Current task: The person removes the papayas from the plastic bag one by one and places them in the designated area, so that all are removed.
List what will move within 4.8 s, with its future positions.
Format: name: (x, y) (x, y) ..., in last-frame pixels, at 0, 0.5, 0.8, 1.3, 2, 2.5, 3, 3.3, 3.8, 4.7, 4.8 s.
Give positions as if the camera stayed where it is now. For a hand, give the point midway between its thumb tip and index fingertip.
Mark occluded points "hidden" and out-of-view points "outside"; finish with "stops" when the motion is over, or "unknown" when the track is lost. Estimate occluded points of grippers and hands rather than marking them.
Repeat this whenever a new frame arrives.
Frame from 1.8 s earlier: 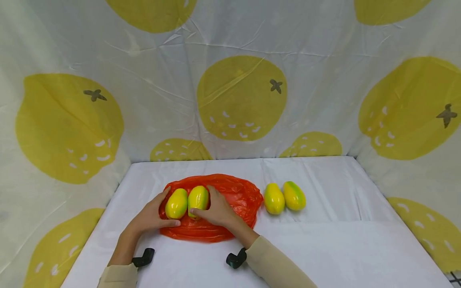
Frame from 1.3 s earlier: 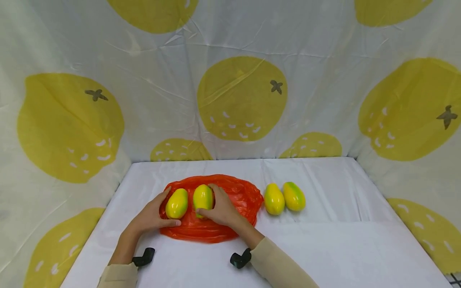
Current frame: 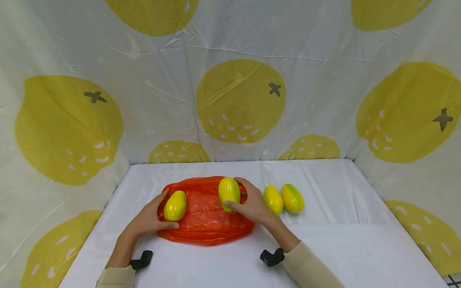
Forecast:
yellow-green papaya: (229, 194) (243, 191) (253, 188) (266, 185) (285, 183) (299, 183) (310, 184) (312, 187) (312, 192) (311, 197) (311, 197)
right hand: (225, 191) (238, 188) (249, 185) (262, 182) (282, 180) (297, 178) (307, 179) (309, 182) (308, 187) (306, 191) (306, 191)

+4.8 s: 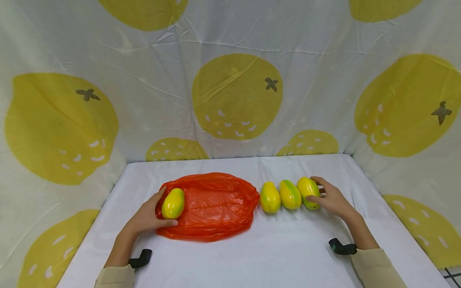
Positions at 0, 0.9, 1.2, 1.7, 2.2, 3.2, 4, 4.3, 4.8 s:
right hand: (304, 188) (307, 183) (309, 181) (310, 175) (290, 171) (241, 179) (217, 185) (208, 189) (196, 193)

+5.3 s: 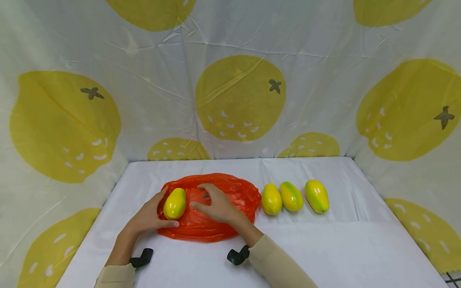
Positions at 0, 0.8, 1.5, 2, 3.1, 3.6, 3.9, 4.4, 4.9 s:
yellow-green papaya: (175, 204) (175, 204) (175, 204) (175, 203) (190, 199) (207, 196) (212, 197) (223, 195) (240, 188)
right hand: (189, 196) (178, 202) (171, 204) (168, 200) (184, 196) (201, 194) (207, 195) (217, 192) (235, 187)

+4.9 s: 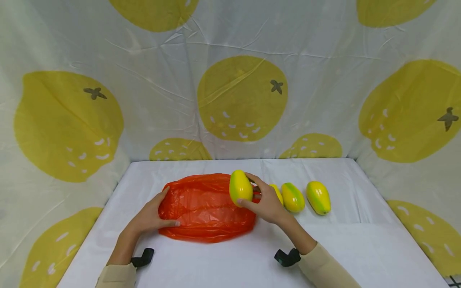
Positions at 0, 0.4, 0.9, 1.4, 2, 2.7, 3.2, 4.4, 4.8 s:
yellow-green papaya: (241, 189) (255, 184) (268, 182) (282, 178) (298, 176) (312, 175) (325, 177) (337, 187) (336, 192)
right hand: (236, 187) (251, 183) (264, 180) (279, 177) (295, 174) (311, 172) (324, 174) (337, 183) (335, 188)

